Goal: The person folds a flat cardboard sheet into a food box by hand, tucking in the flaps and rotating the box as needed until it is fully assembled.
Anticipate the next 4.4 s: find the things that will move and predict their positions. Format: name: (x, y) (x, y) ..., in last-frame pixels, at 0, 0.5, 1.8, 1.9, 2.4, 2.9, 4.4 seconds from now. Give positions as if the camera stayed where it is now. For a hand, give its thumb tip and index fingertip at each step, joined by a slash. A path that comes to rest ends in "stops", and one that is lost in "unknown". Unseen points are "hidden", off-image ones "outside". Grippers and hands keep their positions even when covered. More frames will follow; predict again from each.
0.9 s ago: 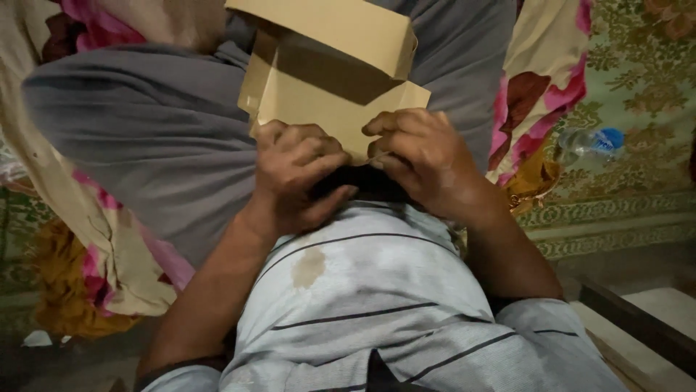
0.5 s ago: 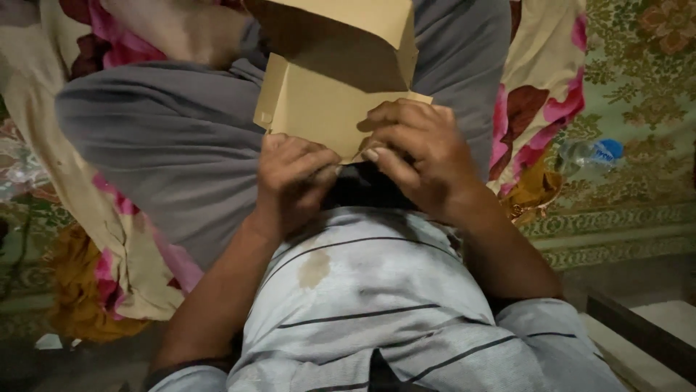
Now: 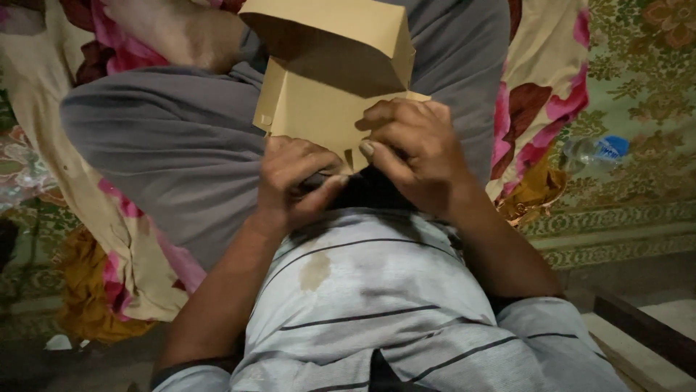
brown cardboard food box: (337, 85) (339, 90) (338, 88) (338, 88) (338, 93) (332, 97) (328, 104)
left hand: (348, 179)/(345, 170) (344, 171)/(343, 166) (325, 161)/(330, 162) (324, 160)/(327, 163) (312, 159)/(318, 168) (301, 158)/(305, 165) (315, 170)/(319, 182)
right hand: (363, 142)/(370, 154) (342, 154)/(350, 161) (369, 148)/(372, 134) (374, 145)/(382, 127) (366, 172)/(362, 167) (355, 180)/(352, 173) (344, 180)/(334, 178)

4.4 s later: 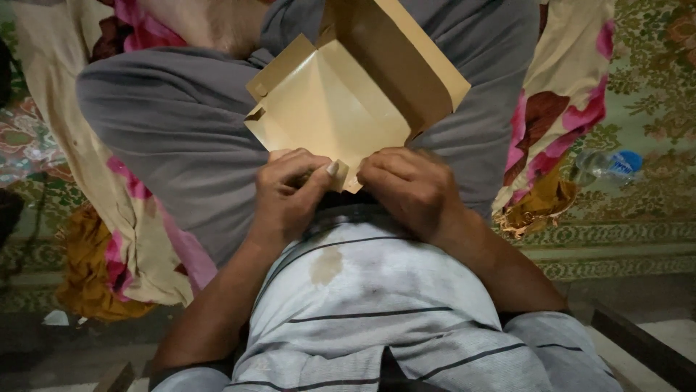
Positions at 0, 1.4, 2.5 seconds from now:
left hand: (334, 165)/(337, 176) (338, 196)/(340, 172) (328, 180)/(329, 175)
right hand: (363, 176)/(353, 173) (361, 178)/(353, 175) (373, 169)/(368, 170)

